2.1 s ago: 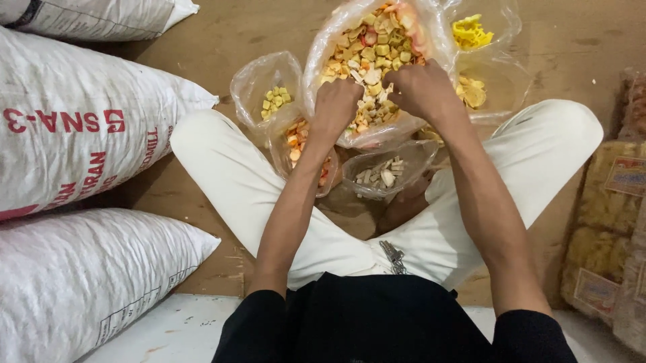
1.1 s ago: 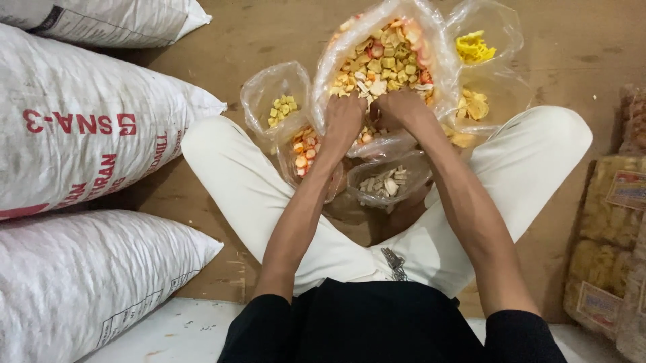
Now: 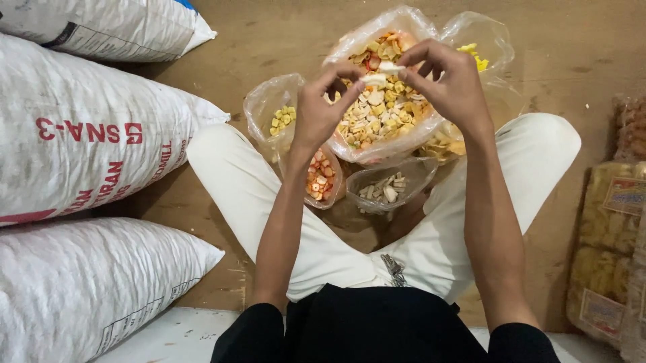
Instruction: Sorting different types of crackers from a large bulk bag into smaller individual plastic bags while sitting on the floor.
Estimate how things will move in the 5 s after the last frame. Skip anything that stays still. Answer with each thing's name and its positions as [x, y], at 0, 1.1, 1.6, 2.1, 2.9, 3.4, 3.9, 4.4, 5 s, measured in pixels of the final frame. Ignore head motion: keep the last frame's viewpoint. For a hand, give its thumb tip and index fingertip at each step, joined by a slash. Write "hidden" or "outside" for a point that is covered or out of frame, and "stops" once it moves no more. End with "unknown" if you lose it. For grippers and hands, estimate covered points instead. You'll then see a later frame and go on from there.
yellow-green square cracker: hidden hidden hidden hidden hidden [386, 115] [397, 135] [355, 122] [267, 113]
yellow-green square cracker: hidden hidden hidden hidden hidden [404, 113] [415, 127] [384, 114] [292, 98]
left hand: [362, 87]/[363, 75] [394, 160]/[398, 155] [369, 123]/[370, 119] [371, 125]/[374, 118] [374, 120]/[380, 112] [387, 124]/[385, 115] [397, 144]/[396, 134] [360, 130]/[359, 115] [271, 120]/[264, 105]
right hand: [398, 71]/[402, 67] [420, 152]/[414, 148] [398, 119]/[393, 112] [395, 123]/[396, 121] [397, 124]/[399, 117] [405, 122]/[407, 112] [424, 135]/[419, 122] [386, 121]/[384, 106] [292, 106]/[291, 90]

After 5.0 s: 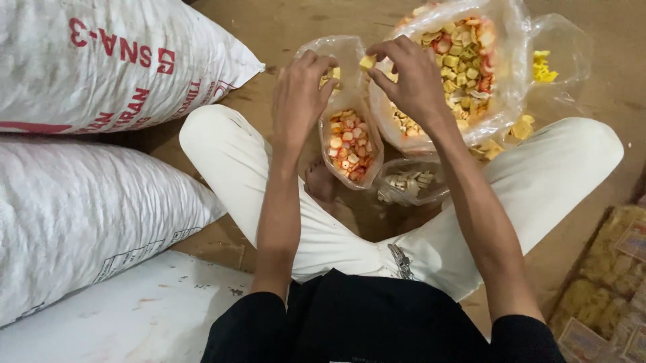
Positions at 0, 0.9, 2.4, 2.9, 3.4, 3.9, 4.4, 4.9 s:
left hand: [338, 81]/[335, 62] [384, 74]/[385, 55] [437, 110]/[439, 101] [437, 113]/[438, 105] [441, 101]/[442, 96] [449, 65]/[459, 55] [443, 56]/[461, 46] [446, 61]/[445, 64]
right hand: [365, 71]/[369, 53] [411, 57]/[412, 44] outside unknown

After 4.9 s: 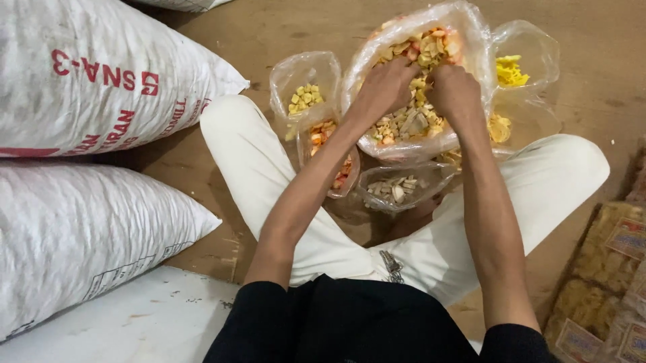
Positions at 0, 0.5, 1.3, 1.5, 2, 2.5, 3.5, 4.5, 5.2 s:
thin round yellow cracker: hidden hidden hidden hidden hidden hidden [393, 101] [429, 94] hidden
thin round yellow cracker: hidden hidden hidden hidden hidden hidden [426, 99] [471, 91] hidden
left hand: [412, 76]/[412, 79] [321, 73]/[322, 57] [307, 74]/[302, 60] [344, 70]/[340, 62] [400, 107]/[400, 100] [375, 123]/[378, 130] [389, 105]/[391, 107] [427, 93]/[426, 91] [536, 118]/[543, 113]
right hand: [432, 90]/[433, 93] [347, 60]/[344, 45] [334, 63]/[328, 50] [378, 57]/[374, 49] [433, 88]/[428, 83] [441, 115]/[435, 125] [435, 97]/[430, 99] [484, 88]/[481, 90] [563, 116]/[564, 110]

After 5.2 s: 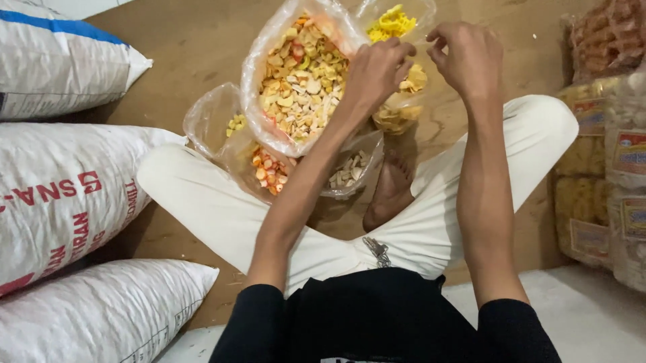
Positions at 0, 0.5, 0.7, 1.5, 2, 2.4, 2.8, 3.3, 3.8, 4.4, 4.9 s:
small pale yellow cracker: hidden hidden hidden hidden hidden hidden [248, 93] [228, 99] [245, 94] hidden hidden
left hand: [407, 61]/[411, 53] [305, 79]/[305, 78] [297, 95]/[299, 91] [294, 112]/[299, 127] [287, 104]/[293, 118] [271, 95]/[282, 109] [253, 98]/[243, 88] [235, 103]/[225, 96] [251, 99]/[242, 92] [276, 104]/[284, 113] [277, 109]/[285, 107]
right hand: [433, 47]/[431, 41] [366, 47]/[362, 42] [333, 57]/[331, 54] [332, 108]/[330, 112] [322, 121]/[320, 115] [326, 111]/[315, 113] [271, 91]/[276, 85] [269, 96]/[270, 92] [297, 87]/[298, 83] [322, 86]/[313, 84] [321, 85]/[297, 72]

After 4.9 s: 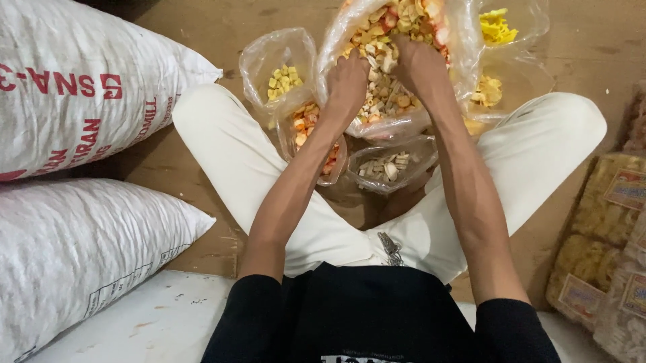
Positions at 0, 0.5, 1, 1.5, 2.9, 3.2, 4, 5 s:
thin round yellow cracker: hidden hidden [388, 49] [456, 51] hidden hidden hidden hidden
thin round yellow cracker: hidden hidden [400, 43] [493, 21] hidden hidden hidden hidden
left hand: [350, 77]/[358, 77] [361, 68]/[362, 80] [381, 54]/[383, 62] [449, 50]/[449, 49] [381, 67]/[381, 87] [353, 75]/[356, 88] [349, 76]/[354, 88] [368, 66]/[368, 61]
right hand: [412, 67]/[391, 44] [401, 59]/[382, 50] [411, 41]/[407, 43] [502, 30]/[504, 16] [464, 51]/[463, 45] [418, 59]/[416, 46] [418, 63]/[416, 80] [382, 48]/[376, 39]

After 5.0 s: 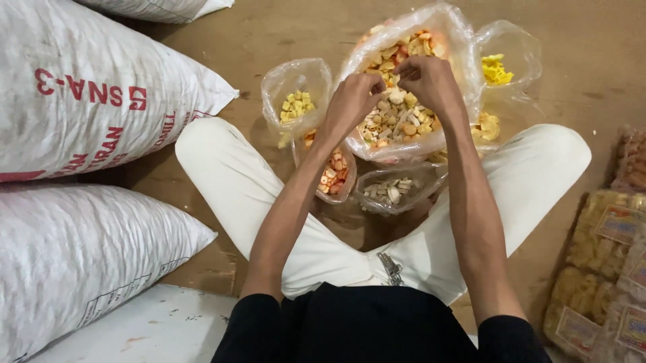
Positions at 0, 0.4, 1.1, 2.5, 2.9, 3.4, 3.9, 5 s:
thin round yellow cracker: [387, 91] [394, 85] [495, 91] hidden hidden hidden hidden hidden
thin round yellow cracker: [395, 77] [412, 72] [512, 79] hidden hidden hidden hidden hidden
thin round yellow cracker: hidden hidden hidden hidden hidden hidden [380, 77] [542, 102]
thin round yellow cracker: hidden hidden hidden hidden hidden hidden [388, 70] [563, 93]
left hand: [387, 97]/[387, 92] [394, 90]/[392, 85] [493, 94]/[490, 89] [402, 84]/[403, 93] [364, 109]/[364, 101] [358, 107]/[360, 110] [379, 76]/[383, 75] [534, 105]/[537, 102]
right hand: [400, 82]/[395, 74] [411, 76]/[419, 77] [518, 81]/[518, 82] [477, 61]/[473, 59] [399, 82]/[388, 67] [388, 78]/[371, 72] [388, 75]/[393, 75] [569, 99]/[570, 97]

